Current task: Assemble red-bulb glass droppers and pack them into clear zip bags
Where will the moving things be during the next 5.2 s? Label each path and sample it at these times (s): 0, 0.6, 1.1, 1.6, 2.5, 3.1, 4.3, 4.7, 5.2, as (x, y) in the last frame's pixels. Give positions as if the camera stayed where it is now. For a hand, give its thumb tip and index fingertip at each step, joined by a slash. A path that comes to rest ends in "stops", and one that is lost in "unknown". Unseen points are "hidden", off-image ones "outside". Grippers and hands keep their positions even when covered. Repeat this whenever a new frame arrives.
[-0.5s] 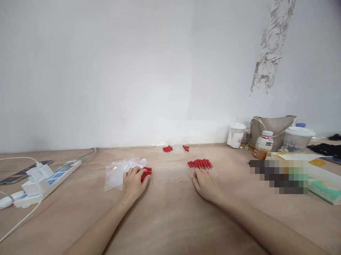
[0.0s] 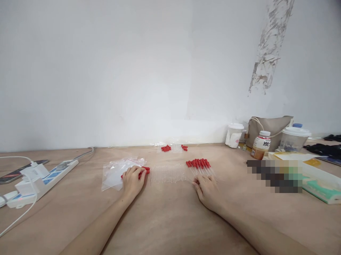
red rubber bulb: hidden (165, 192) (166, 192) (167, 196) (167, 197) (194, 164) hidden hidden hidden
clear glass dropper tube: (192, 180) (187, 183) (178, 191) (177, 194) (177, 197) (199, 171) hidden hidden hidden
red rubber bulb: hidden hidden hidden hidden (146, 192) (151, 191) (159, 188) (160, 187) (164, 189)
clear glass dropper tube: hidden hidden hidden hidden hidden hidden hidden (185, 168) (176, 186)
left hand: (145, 171)/(146, 172) (168, 195)/(166, 195) (169, 194)/(169, 195) (169, 196)/(172, 199) (171, 200)/(172, 198) (151, 191)/(148, 193) (160, 189)/(163, 189) (160, 190)/(164, 187) (167, 191)/(169, 192)
right hand: (196, 183)/(196, 186) (195, 186)/(191, 188) (187, 192)/(183, 195) (184, 194)/(180, 196) (181, 196)/(182, 202) (197, 167)/(199, 174) (186, 171)/(187, 170) (188, 173)/(188, 173) (185, 188)/(180, 190)

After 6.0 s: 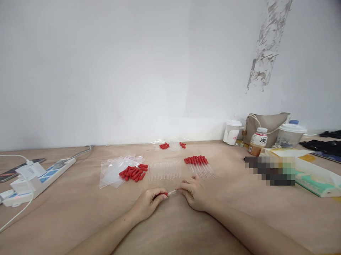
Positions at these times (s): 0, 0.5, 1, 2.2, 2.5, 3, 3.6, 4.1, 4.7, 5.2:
red rubber bulb: (164, 194) (164, 196) (163, 191) (184, 160) stops
clear glass dropper tube: (174, 191) (174, 194) (172, 191) (187, 168) stops
red rubber bulb: hidden hidden hidden hidden hidden hidden (165, 192) (166, 189) (166, 195) (167, 199)
clear glass dropper tube: hidden hidden hidden hidden hidden hidden (187, 177) (178, 189) (176, 194) (177, 197)
left hand: (167, 194)/(168, 200) (168, 197)/(168, 201) (166, 192)/(168, 194) (158, 187)/(159, 186) (144, 176)/(141, 175) (143, 173)/(141, 175) (167, 193)/(169, 194) (167, 190)/(170, 192) (170, 196)/(173, 200) (171, 199)/(172, 205)
right hand: (182, 188)/(177, 192) (180, 194)/(179, 199) (177, 192)/(176, 199) (186, 165)/(188, 170) (183, 165)/(185, 168) (180, 167)/(181, 167) (192, 181)/(186, 178) (184, 191)/(180, 194) (182, 194)/(176, 196) (181, 197)/(182, 203)

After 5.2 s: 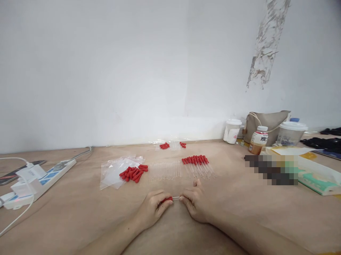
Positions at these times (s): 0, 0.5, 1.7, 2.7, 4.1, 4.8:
red rubber bulb: (168, 199) (166, 194) (184, 162) stops
clear glass dropper tube: (177, 198) (174, 194) (187, 169) hidden (188, 170) (188, 170)
red rubber bulb: hidden hidden hidden hidden (163, 192) (165, 201)
clear glass dropper tube: hidden hidden hidden (181, 162) (174, 193) (175, 199)
left hand: (172, 200)/(173, 205) (170, 196)/(174, 198) (161, 192)/(164, 190) (149, 162)/(149, 162) (166, 193)/(169, 196) (168, 200)/(171, 203)
right hand: (182, 197)/(183, 203) (178, 195)/(180, 203) (186, 164)/(189, 170) (183, 165)/(184, 169) (180, 193)/(178, 196) (181, 197)/(180, 203)

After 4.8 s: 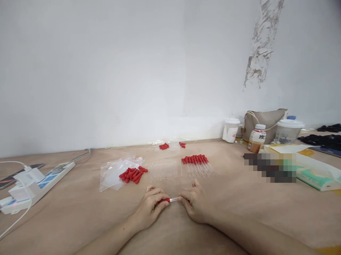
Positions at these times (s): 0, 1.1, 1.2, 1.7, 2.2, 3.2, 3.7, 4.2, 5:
red rubber bulb: (165, 200) (182, 160) stops
clear glass dropper tube: (175, 199) hidden hidden hidden hidden (185, 169) stops
red rubber bulb: hidden hidden hidden (143, 169) (144, 169) (158, 191) (162, 192) stops
clear glass dropper tube: hidden hidden hidden hidden hidden (180, 181) (174, 191) stops
left hand: (168, 200)/(171, 203) (160, 194)/(156, 197) (160, 194)/(156, 197) (160, 195)/(159, 197) (146, 170)/(148, 169) (159, 192)/(162, 187) (162, 193)/(165, 194) (162, 192)/(166, 193) (163, 196)/(166, 195)
right hand: (181, 197)/(181, 203) (185, 164)/(187, 168) (184, 164)/(187, 168) (181, 163)/(183, 167) (182, 165)/(181, 167) (188, 184)/(185, 186) (183, 191)/(181, 195) (183, 192)/(181, 195) (181, 194)/(179, 197)

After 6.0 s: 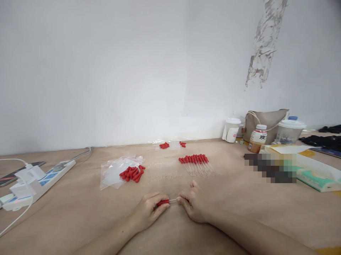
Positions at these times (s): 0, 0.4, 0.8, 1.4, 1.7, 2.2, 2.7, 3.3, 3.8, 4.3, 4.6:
red rubber bulb: (164, 202) (167, 184) (181, 161) stops
clear glass dropper tube: (174, 200) (178, 189) (185, 167) stops
red rubber bulb: hidden hidden hidden hidden hidden hidden hidden (165, 187) (166, 190) (170, 199) (169, 198)
clear glass dropper tube: hidden hidden hidden hidden hidden hidden (187, 165) (182, 175) (178, 190) (179, 196) (179, 197)
left hand: (168, 203)/(171, 203) (159, 190)/(162, 182) (158, 194)/(151, 200) (157, 194)/(156, 197) (156, 191)/(152, 194) (143, 163)/(144, 165) unknown
right hand: (179, 197)/(183, 206) (184, 188)/(185, 193) (188, 164)/(189, 169) (188, 165)/(191, 170) (181, 166)/(183, 169) (179, 170)/(179, 168) (191, 169)/(192, 170) (189, 180)/(186, 182) (186, 192)/(184, 195) (186, 194)/(184, 199) (186, 196)/(188, 204)

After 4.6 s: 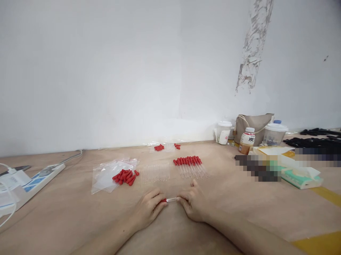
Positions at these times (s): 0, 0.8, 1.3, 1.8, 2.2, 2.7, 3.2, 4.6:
red rubber bulb: (163, 200) (176, 162) stops
clear glass dropper tube: (172, 199) (181, 167) hidden hidden hidden hidden (179, 170) (179, 170)
red rubber bulb: (137, 173) (137, 173) (137, 173) hidden hidden hidden (156, 173) (168, 189)
clear glass dropper tube: hidden hidden hidden hidden hidden (180, 165) (188, 167) (178, 188)
left hand: (165, 202)/(167, 205) (156, 194)/(149, 200) (155, 195)/(150, 200) (143, 176)/(143, 180) (138, 172)/(139, 175) (139, 174)/(138, 173) (151, 174)/(155, 174) (169, 191)/(173, 193)
right hand: (179, 198)/(181, 206) (182, 168)/(183, 174) (178, 167)/(182, 171) (172, 168)/(174, 170) (172, 173)/(173, 170) (182, 166)/(183, 169) (192, 173)/(188, 170) (185, 191)/(184, 194)

